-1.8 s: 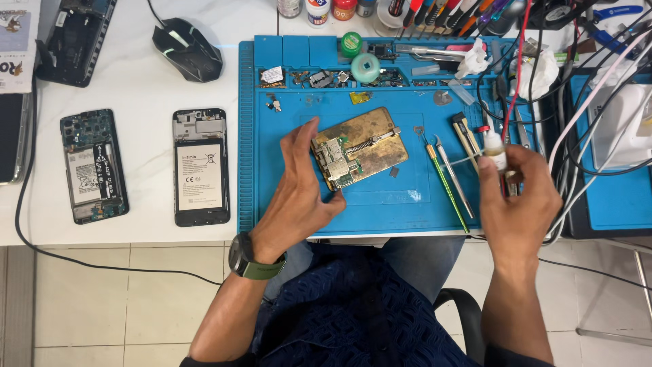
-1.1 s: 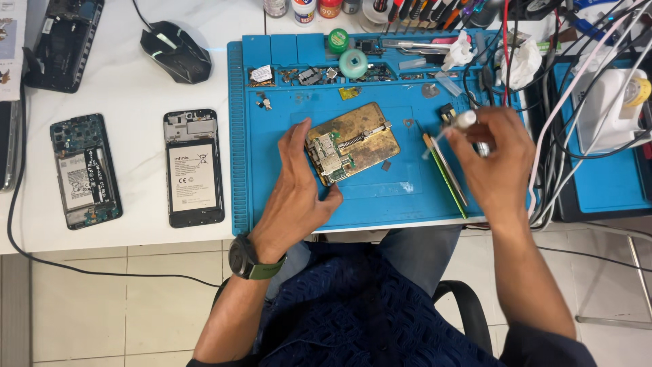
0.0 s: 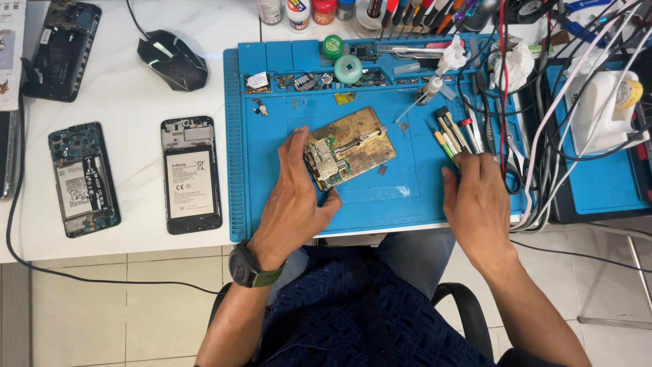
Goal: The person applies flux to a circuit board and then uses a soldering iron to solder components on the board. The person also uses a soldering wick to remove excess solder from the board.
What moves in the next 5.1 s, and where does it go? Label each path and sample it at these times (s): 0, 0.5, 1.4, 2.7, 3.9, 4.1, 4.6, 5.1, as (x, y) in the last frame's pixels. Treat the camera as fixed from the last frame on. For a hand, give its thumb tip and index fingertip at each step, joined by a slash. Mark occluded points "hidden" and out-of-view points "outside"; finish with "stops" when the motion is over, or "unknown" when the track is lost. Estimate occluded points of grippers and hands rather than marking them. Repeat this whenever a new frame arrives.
green-handled craft knife: (446, 148) (452, 154) (441, 156) (372, 193) (442, 169) (444, 174) (438, 188) (438, 188)
slim silver metal tool: (452, 146) (442, 155) (442, 155) (442, 155) (445, 159) (451, 166) stops
brass holder with clamped circuit board: (348, 148) (346, 147) (346, 147) (341, 148) (360, 156) stops
small green paste jar: (332, 50) (332, 50) (332, 50) (332, 50) (332, 50) (332, 50) (325, 48) (347, 126)
green jar lid with label: (333, 44) (333, 44) (333, 44) (333, 44) (333, 44) (333, 44) (327, 42) (353, 118)
left hand: (329, 192)/(307, 126) (330, 194)/(284, 130) (333, 189)/(293, 131) (326, 194)/(292, 134) (336, 199)/(317, 118) (322, 82)/(321, 20) (336, 55)/(321, 2) (342, 145)/(344, 117)
right hand: (450, 169)/(456, 161) (461, 169)/(469, 167) (458, 173)/(449, 167) (388, 198)/(378, 191) (451, 177)/(454, 157) (452, 175)/(454, 155) (433, 178)/(434, 161) (352, 122)/(350, 121)

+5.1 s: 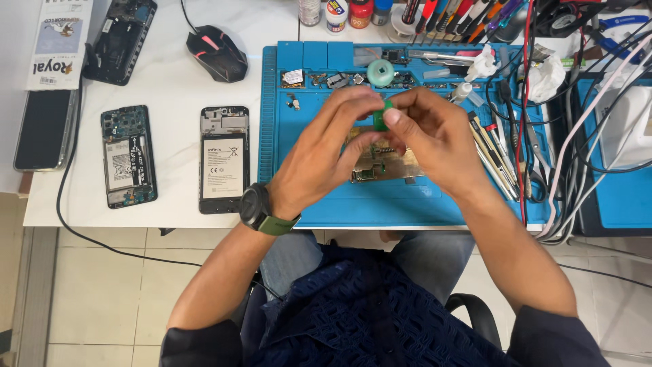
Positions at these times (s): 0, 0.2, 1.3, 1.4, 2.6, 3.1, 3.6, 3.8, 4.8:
green-handled craft knife: (477, 164) (477, 164) (477, 164) (477, 164) (475, 156) (458, 159) (394, 178) (394, 178) (409, 181)
small green paste jar: (381, 118) (358, 119) (330, 142) (332, 148) (350, 168) (352, 170) (351, 174) (351, 173) (345, 170)
green jar lid with label: (388, 111) (364, 111) (340, 112) stops
left hand: (376, 136)/(381, 107) (360, 130)/(361, 102) (329, 152)/(326, 129) (335, 161)/(325, 137) (355, 182)/(347, 154) (356, 184)/(353, 156) (358, 185)/(350, 156) (358, 185)/(349, 156) (355, 180)/(341, 148)
right hand: (388, 114)/(385, 114) (368, 118)/(356, 115) (470, 101)/(454, 87) (497, 115)/(480, 105) (486, 164)/(487, 160) (462, 181)/(470, 173) (395, 196)/(401, 187) (393, 193)/(398, 186) (413, 201)/(417, 191)

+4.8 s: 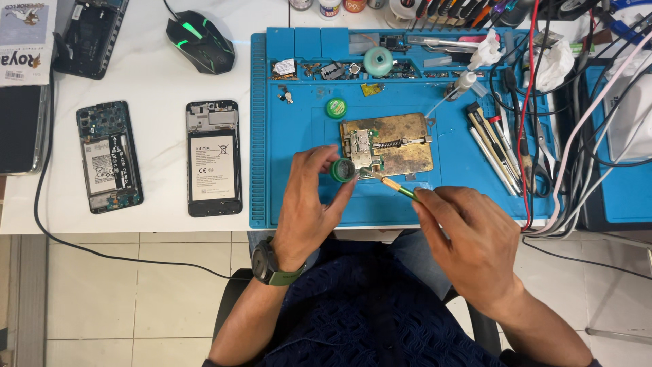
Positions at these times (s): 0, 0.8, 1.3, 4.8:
green-handled craft knife: (416, 197) (421, 193) (417, 195) (495, 177)
small green paste jar: (342, 170) (332, 160) (316, 153) (310, 153)
left hand: (353, 181)/(337, 148) (340, 169)/(316, 135) (324, 162)/(305, 132) (328, 156)/(314, 132)
right hand: (415, 203)/(419, 193) (426, 192)/(411, 190) (421, 194)/(410, 193) unknown

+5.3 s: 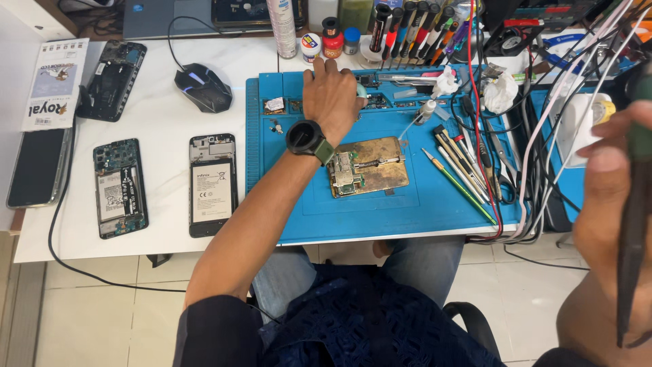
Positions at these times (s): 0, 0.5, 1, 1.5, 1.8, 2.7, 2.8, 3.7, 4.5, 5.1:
mint-green round spool: (359, 94) (354, 169) (335, 234) (339, 237) (337, 232) (331, 216) stops
green and black soldering iron: (638, 178) (464, 198) (406, 216) (409, 217) (407, 222) (379, 226) (379, 226) (381, 233) stops
left hand: (366, 102)/(342, 86) (373, 179)/(368, 154) (364, 228)/(362, 227) (372, 233)/(366, 218) (365, 231)/(368, 225) (345, 205)/(347, 203) (348, 207)/(347, 206) stops
right hand: (605, 148)/(603, 124) (449, 203)/(448, 185) (376, 215)/(385, 200) (379, 212)/(389, 201) (382, 216)/(392, 209) (366, 220)/(370, 211) (367, 224)/(371, 213) (365, 228)/(371, 217) stops

